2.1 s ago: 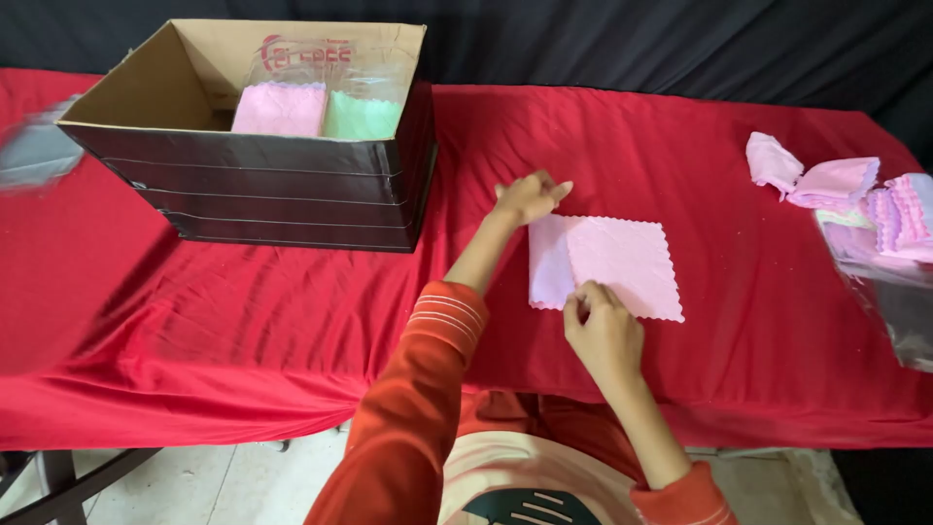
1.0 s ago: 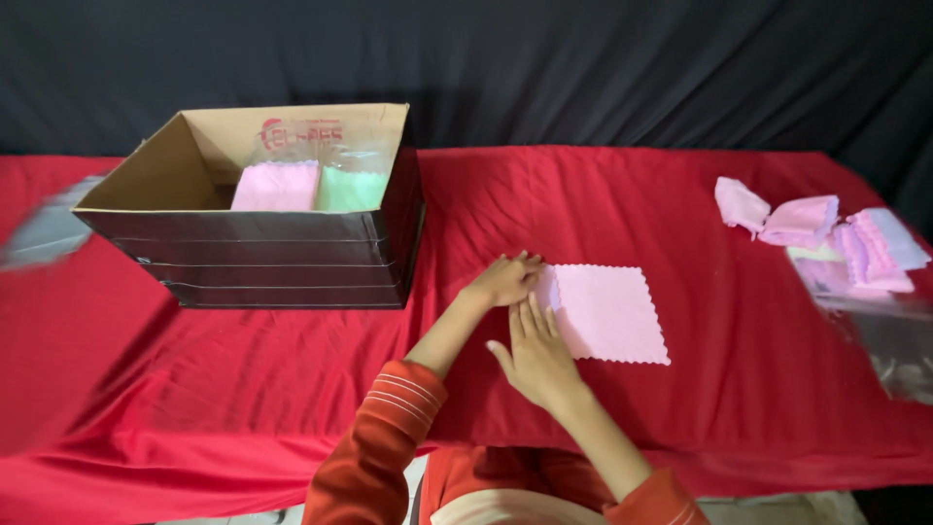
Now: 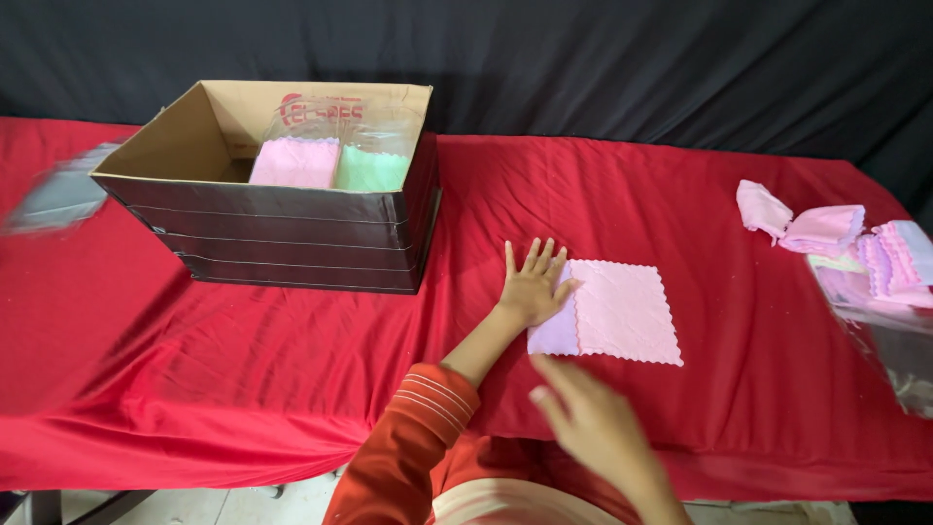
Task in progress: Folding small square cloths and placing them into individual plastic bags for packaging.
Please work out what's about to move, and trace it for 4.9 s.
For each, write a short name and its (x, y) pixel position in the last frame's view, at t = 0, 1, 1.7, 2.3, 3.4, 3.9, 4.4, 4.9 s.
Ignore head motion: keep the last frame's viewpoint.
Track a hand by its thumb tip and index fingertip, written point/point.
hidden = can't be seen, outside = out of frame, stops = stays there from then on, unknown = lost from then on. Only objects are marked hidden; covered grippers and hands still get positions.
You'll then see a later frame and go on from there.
pink-lilac scalloped square cloth: (606, 311) (604, 310) (603, 309) (604, 302) (564, 296) (551, 305) (552, 315) (557, 324)
left hand: (577, 283)/(562, 250) (578, 265)/(543, 254) (573, 282)/(539, 252) (582, 305)/(543, 269) (537, 262)/(544, 242) (529, 243)/(536, 233) (536, 287)/(545, 255) (582, 273)/(584, 246)
right hand: (539, 396)/(536, 357) (664, 357)/(683, 359) (662, 355)/(678, 357) (671, 349)/(683, 352) (537, 336)/(534, 338) (568, 267)/(565, 251) (549, 278)/(566, 258) (571, 285)/(577, 256)

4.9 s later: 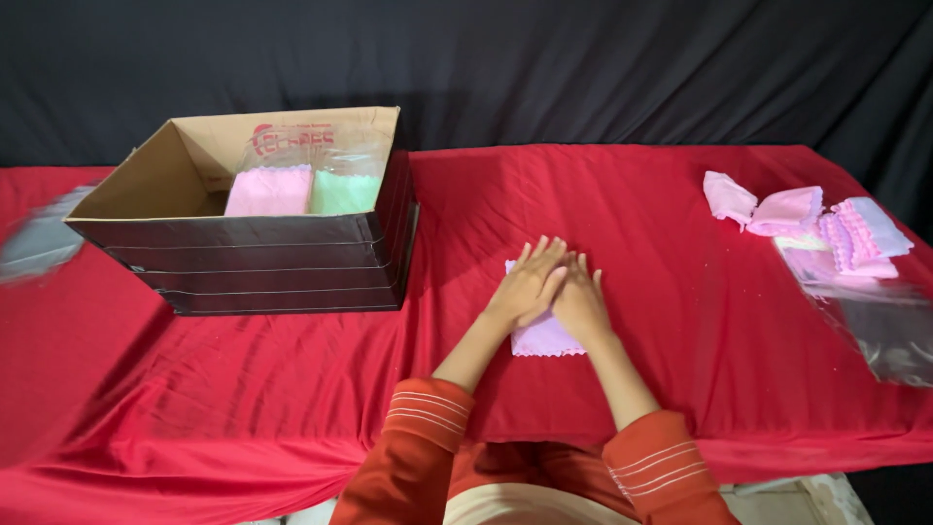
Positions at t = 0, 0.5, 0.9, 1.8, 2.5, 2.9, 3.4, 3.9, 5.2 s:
pink-lilac scalloped square cloth: (545, 324) (539, 314) (552, 313) (545, 305) (542, 297) (549, 299) (545, 292) (541, 287) (536, 295)
left hand: (564, 271)/(565, 245) (571, 266)/(570, 252) (575, 281)/(572, 259) (542, 275)/(516, 250) (537, 309)/(527, 278) (539, 348)/(533, 318) (523, 325)/(525, 326) (509, 311)/(518, 306) (506, 278)/(500, 282)
right hand: (556, 283)/(560, 255) (556, 299)/(565, 267) (565, 365)/(584, 326) (551, 285)/(566, 262) (551, 310)/(561, 282) (578, 279)/(570, 253) (568, 290)/(559, 267) (554, 323)/(548, 309) (549, 278)/(554, 280)

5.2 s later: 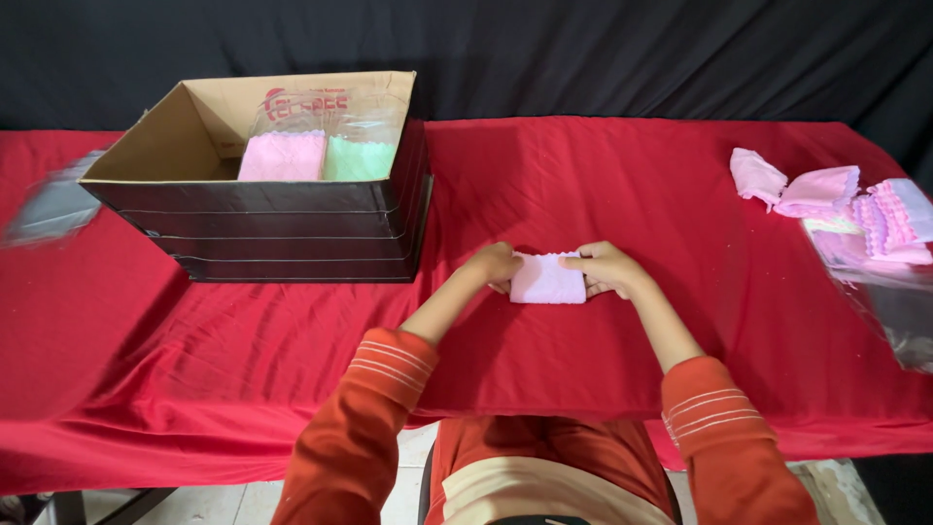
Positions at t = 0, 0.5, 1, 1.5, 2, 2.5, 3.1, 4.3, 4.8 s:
pink-lilac scalloped square cloth: (548, 279) (544, 283) (548, 281) (545, 280) (550, 283) (564, 266) (545, 281) (569, 279) (559, 279)
left hand: (518, 260)/(512, 264) (517, 267)/(500, 244) (520, 256)/(509, 251) (522, 258)/(512, 244) (527, 259)/(520, 253) (568, 274)/(539, 245) (551, 269)/(538, 250) (537, 256)/(557, 239) (552, 253)/(567, 233)
right hand: (562, 261)/(568, 263) (564, 267)/(581, 269) (574, 262)/(582, 262) (569, 257)/(581, 263) (573, 262)/(584, 265) (541, 292)/(539, 250) (561, 273)/(562, 243) (597, 241)/(588, 232) (572, 247)/(579, 234)

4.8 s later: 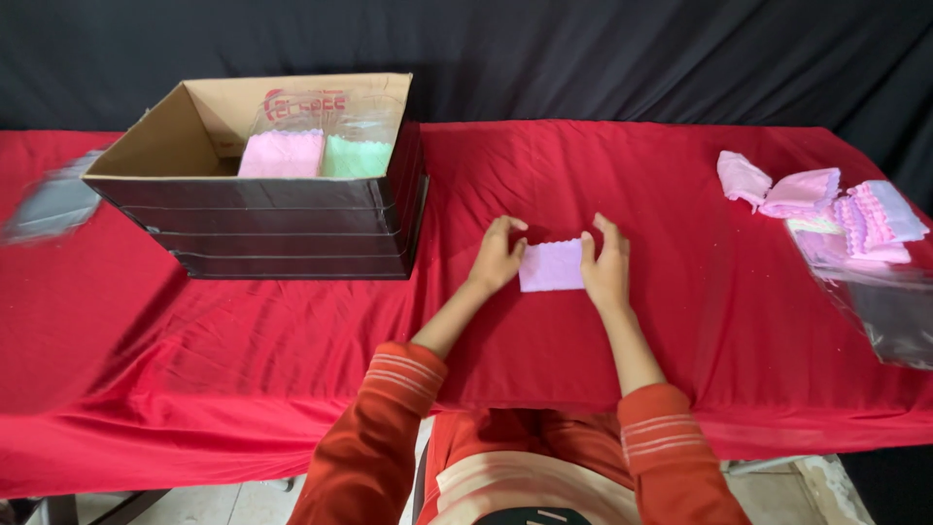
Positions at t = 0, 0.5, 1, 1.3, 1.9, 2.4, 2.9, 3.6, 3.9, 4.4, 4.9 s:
clear plastic bag: hidden hidden hidden hidden hidden (823, 222) (551, 223) (556, 231) (546, 247) (540, 231) (474, 180)
left hand: (545, 246)/(559, 228) (564, 265)/(554, 245) (564, 269)/(553, 245) (563, 275)/(548, 243) (564, 273)/(545, 237) (548, 251)/(545, 227) (535, 234)/(538, 224) (531, 229)/(536, 219) (525, 225)/(530, 219) (519, 216)/(525, 206) (467, 192)/(464, 182)
right hand: (564, 242)/(571, 230) (557, 263)/(575, 239) (568, 266)/(578, 238) (768, 251)/(798, 253) (854, 306)/(871, 308) (811, 211)/(814, 214) (594, 215)/(590, 217) (574, 236)/(566, 233) (572, 239)/(561, 230) (555, 252)/(554, 248) (562, 254)/(556, 237)

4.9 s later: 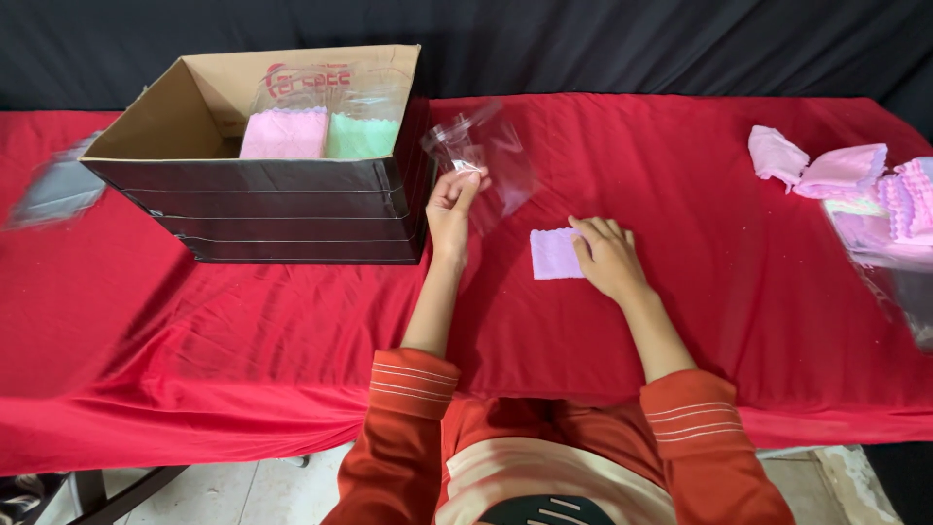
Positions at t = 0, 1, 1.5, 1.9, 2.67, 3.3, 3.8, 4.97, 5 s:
pink-lilac scalloped square cloth: (561, 254) (578, 262) (653, 189) (690, 150) (613, 201) (603, 215) (596, 210) (603, 237) (602, 235)
clear plastic bag: (483, 163) (527, 233) (527, 211) (566, 252) (563, 268) (556, 274) stops
left hand: (475, 176)/(471, 165) (525, 222)/(523, 218) (524, 197)/(529, 199) (553, 230)/(568, 238) (559, 237)/(567, 246) (558, 235)/(572, 234) (556, 230)/(571, 234) (563, 235)/(577, 233) (562, 234)/(577, 232)
right hand: (575, 241)/(569, 223) (582, 254)/(593, 243) (670, 189)/(670, 180) (706, 161)/(709, 134) (623, 204)/(647, 153) (612, 216)/(612, 167) (606, 213)/(618, 157) (587, 225)/(587, 206) (587, 222)/(586, 203)

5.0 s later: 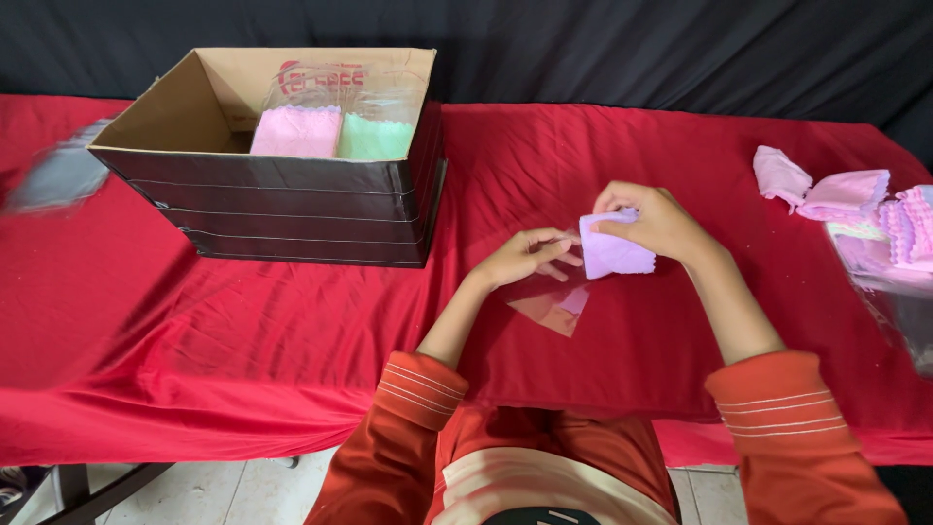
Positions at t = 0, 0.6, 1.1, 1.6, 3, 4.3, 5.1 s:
pink-lilac scalloped square cloth: (617, 245) (614, 249) (612, 250) (612, 254) (574, 221) (585, 217) (583, 201)
clear plastic bag: (561, 284) (555, 285) (560, 291) (562, 296) (580, 175) (587, 184) (584, 185)
left hand: (570, 242)/(585, 240) (570, 237)/(583, 225) (573, 244)/(583, 238) (572, 262)/(578, 250) (552, 234)/(546, 213) (564, 236)/(560, 227) (566, 229)/(557, 218)
right hand: (596, 231)/(595, 212) (604, 228)/(592, 223) (591, 235)/(591, 210) (598, 237)/(591, 216) (595, 227)/(613, 203) (597, 224)/(613, 215) (595, 224)/(609, 209)

